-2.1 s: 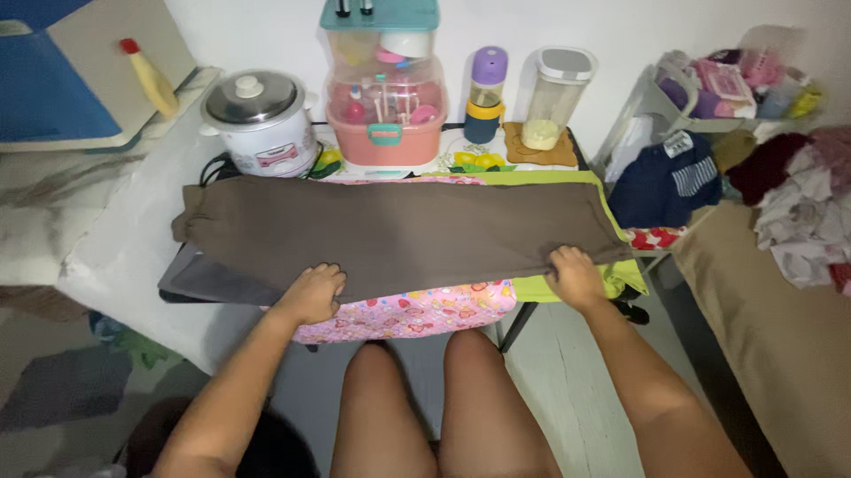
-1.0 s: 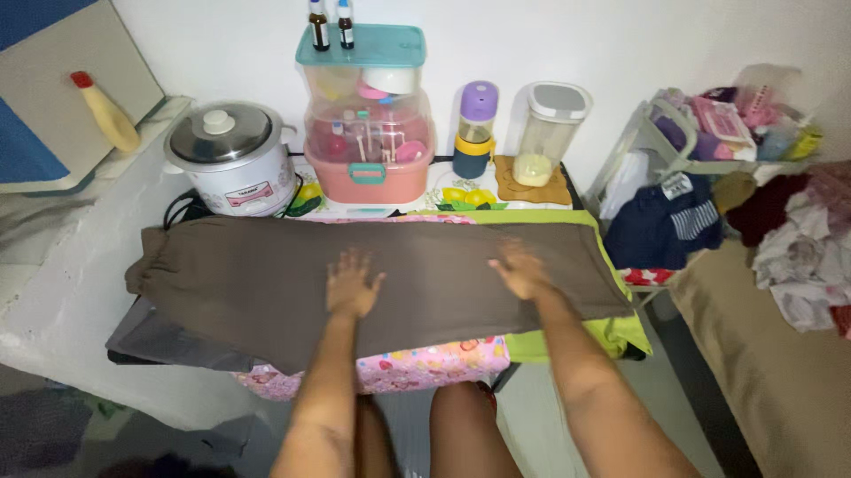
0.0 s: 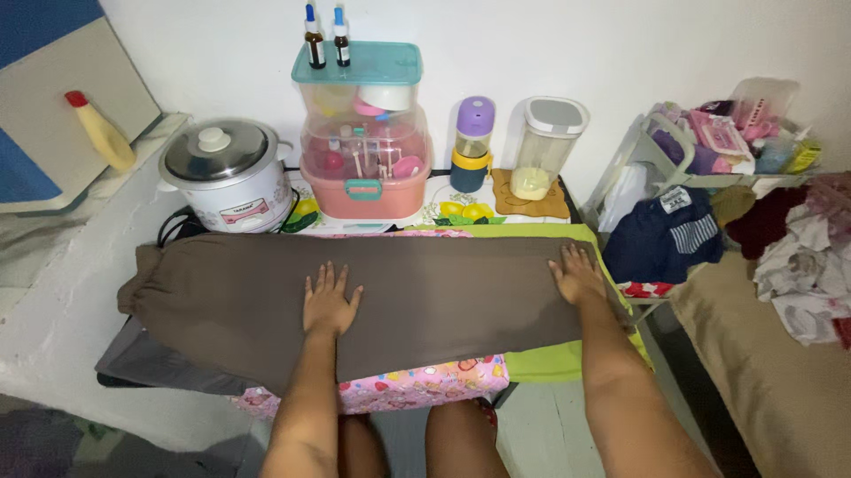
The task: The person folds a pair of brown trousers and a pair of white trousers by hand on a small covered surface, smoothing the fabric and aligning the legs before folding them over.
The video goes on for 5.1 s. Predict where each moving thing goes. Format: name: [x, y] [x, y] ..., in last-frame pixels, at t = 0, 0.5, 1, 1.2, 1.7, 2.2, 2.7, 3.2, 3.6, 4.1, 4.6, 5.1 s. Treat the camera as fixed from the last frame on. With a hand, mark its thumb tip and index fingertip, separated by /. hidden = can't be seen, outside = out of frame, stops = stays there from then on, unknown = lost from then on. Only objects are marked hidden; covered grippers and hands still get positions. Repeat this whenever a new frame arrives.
brown trousers: [366, 305] [363, 303] [353, 303] [335, 302] [329, 301] [328, 303] [325, 304] [328, 304] [336, 306] [329, 303] [311, 297] [292, 295]
left hand: [358, 290]/[343, 266] [501, 335]/[495, 304] [466, 267]/[471, 272] [429, 269]/[433, 269] [435, 301]/[436, 275] [457, 281]/[452, 252] [463, 303]/[449, 271] [437, 317]/[429, 295] [468, 287]/[438, 264] [468, 278]/[442, 262] [369, 301]/[392, 293] [311, 321]/[337, 317]
right hand: [547, 264]/[564, 243] [593, 290]/[631, 287] [514, 269]/[527, 248] [450, 305]/[455, 282] [471, 296]/[473, 286] [467, 250]/[470, 248] [476, 265]/[488, 249] [501, 284]/[522, 269] [505, 292]/[506, 281] [491, 277]/[485, 275] [332, 280]/[345, 264] [406, 237]/[407, 236]

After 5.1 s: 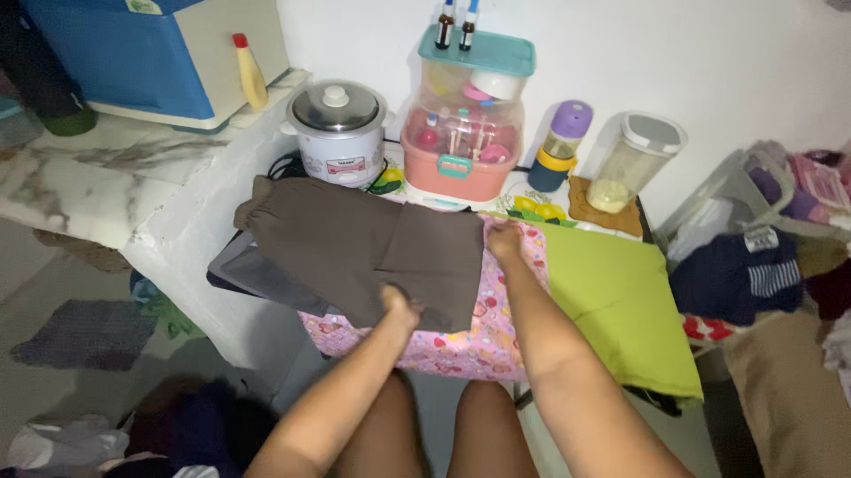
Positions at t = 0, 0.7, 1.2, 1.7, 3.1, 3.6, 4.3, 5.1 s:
brown trousers: [372, 252] [377, 254] [378, 258] [376, 259] [369, 263] [371, 265] [412, 263] [417, 266]
left hand: [385, 279]/[406, 282] [386, 280]/[370, 268] [388, 281]/[371, 268] [400, 253]/[408, 239] [272, 222]/[239, 222] [265, 220]/[252, 224] [418, 295]/[433, 263] [426, 300]/[421, 277]
right hand: [487, 225]/[487, 224] [457, 229]/[465, 221] [462, 241]/[458, 221] [459, 241]/[462, 218] [439, 247]/[456, 230] [439, 247]/[456, 230] [477, 228]/[458, 232] [473, 251]/[487, 253]

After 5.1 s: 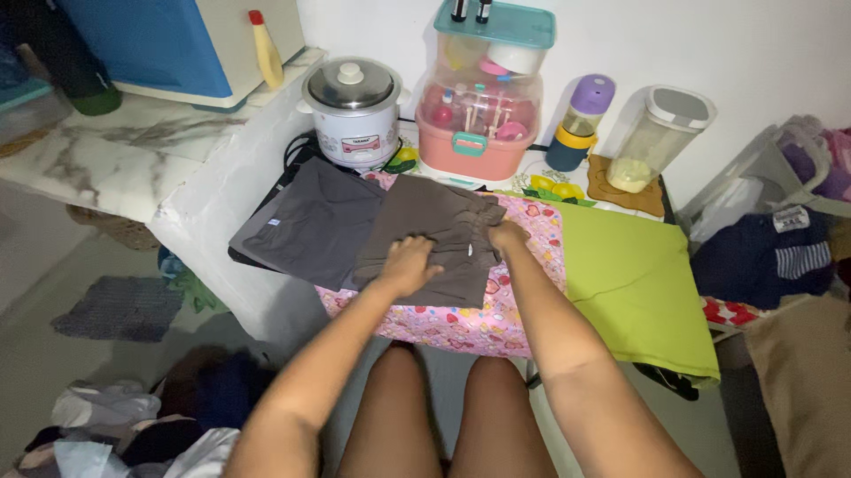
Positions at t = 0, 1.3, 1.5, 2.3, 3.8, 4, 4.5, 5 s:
brown trousers: [428, 239] [431, 242] [428, 242] [423, 239] [491, 259] [496, 259] [495, 265] [475, 259]
left hand: [436, 270]/[431, 248] [453, 271]/[436, 239] [454, 287]/[448, 237] [358, 259]/[356, 234] [450, 222]/[440, 201] [456, 232]/[440, 209] [457, 239]/[444, 221] [440, 239]/[425, 217]
right hand: [485, 224]/[499, 227] [485, 232]/[490, 236] [473, 205]/[471, 206] [473, 230]/[489, 230] [530, 232]/[556, 213] [552, 249]/[587, 252] [540, 254]/[567, 265] [515, 202]/[528, 197]

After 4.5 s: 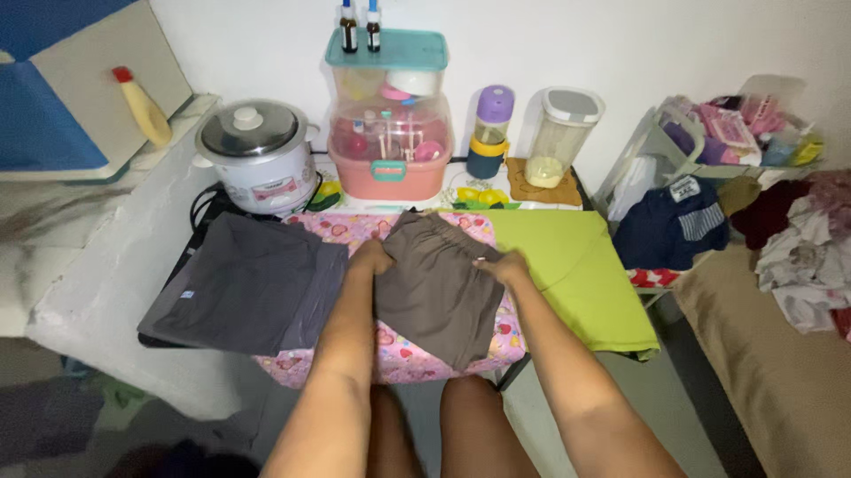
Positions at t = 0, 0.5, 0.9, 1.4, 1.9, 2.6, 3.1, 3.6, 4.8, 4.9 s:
brown trousers: [436, 284] [413, 284] [418, 287] [418, 287] [426, 288] [351, 268] [245, 275] [239, 280] [222, 279] [222, 279]
left hand: [393, 266]/[376, 251] [374, 272]/[354, 252] [414, 271]/[403, 245] [391, 260]/[370, 247] [376, 270]/[348, 264] [324, 224]/[305, 216] [186, 256]/[161, 243] [263, 240]/[234, 220] [237, 248]/[217, 228] [237, 255]/[216, 236]
right hand: [476, 263]/[504, 267] [439, 220]/[451, 212] [411, 266]/[420, 245] [443, 253]/[468, 238] [479, 256]/[502, 263] [384, 262]/[378, 252] [285, 288]/[304, 264] [302, 247]/[333, 250] [254, 266]/[253, 230] [254, 267]/[253, 230]

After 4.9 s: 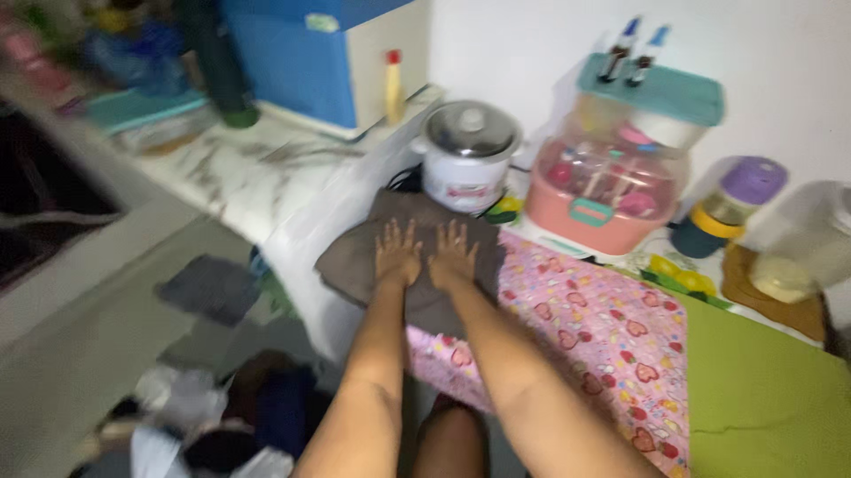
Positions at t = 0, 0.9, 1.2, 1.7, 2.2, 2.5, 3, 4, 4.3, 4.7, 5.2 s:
white trousers: hidden outside outside outside outside [145, 477] [471, 358] [644, 391] [625, 395] [629, 369] [632, 361]
left hand: [420, 243]/[410, 220] [155, 470]/[129, 461] outside outside outside/[115, 460] [88, 363]/[118, 338] [404, 231]/[430, 221] [627, 368]/[654, 305] [698, 360]/[647, 259] [623, 252]/[610, 236] [634, 248]/[618, 210]
right hand: [428, 260]/[440, 227] [174, 463]/[171, 423] outside outside [105, 397]/[107, 389] [181, 377]/[163, 356] [518, 252]/[499, 252] [691, 250]/[686, 226] [663, 228]/[655, 223] [667, 282]/[657, 254] [671, 315]/[648, 281]

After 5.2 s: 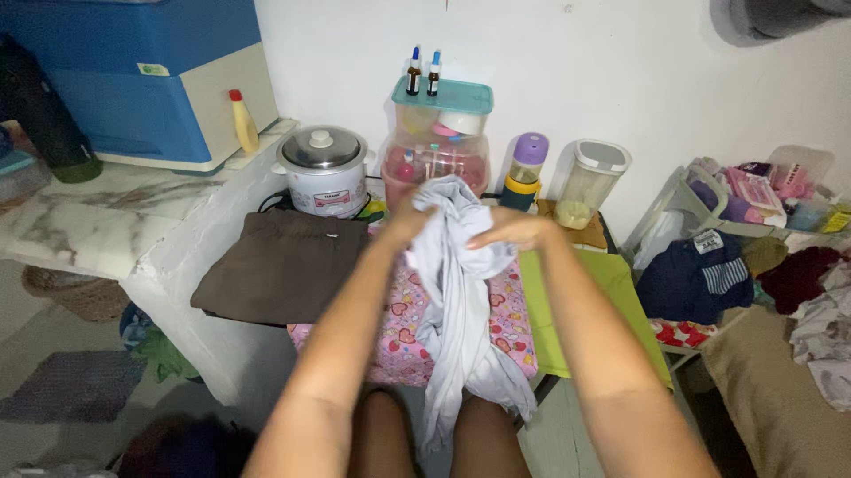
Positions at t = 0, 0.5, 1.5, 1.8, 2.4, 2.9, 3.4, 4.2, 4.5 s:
white trousers: [459, 292] [413, 265] [442, 280] [443, 290] [447, 283] [453, 284] [448, 288] [449, 301] [452, 293]
left hand: [443, 207]/[427, 183] [355, 141]/[360, 130] [371, 171]/[361, 165] [370, 191]/[369, 172] [368, 176]/[359, 168] [442, 161]/[427, 152] [473, 181]/[459, 145] [447, 213]/[432, 195] [450, 261]/[435, 255]
right hand: [470, 246]/[456, 229] [486, 210]/[460, 179] [543, 180]/[567, 174] [540, 167]/[550, 168] [554, 177]/[566, 173] [503, 162]/[506, 152] [478, 157]/[474, 150] [467, 172]/[476, 172] [474, 168]/[482, 167]

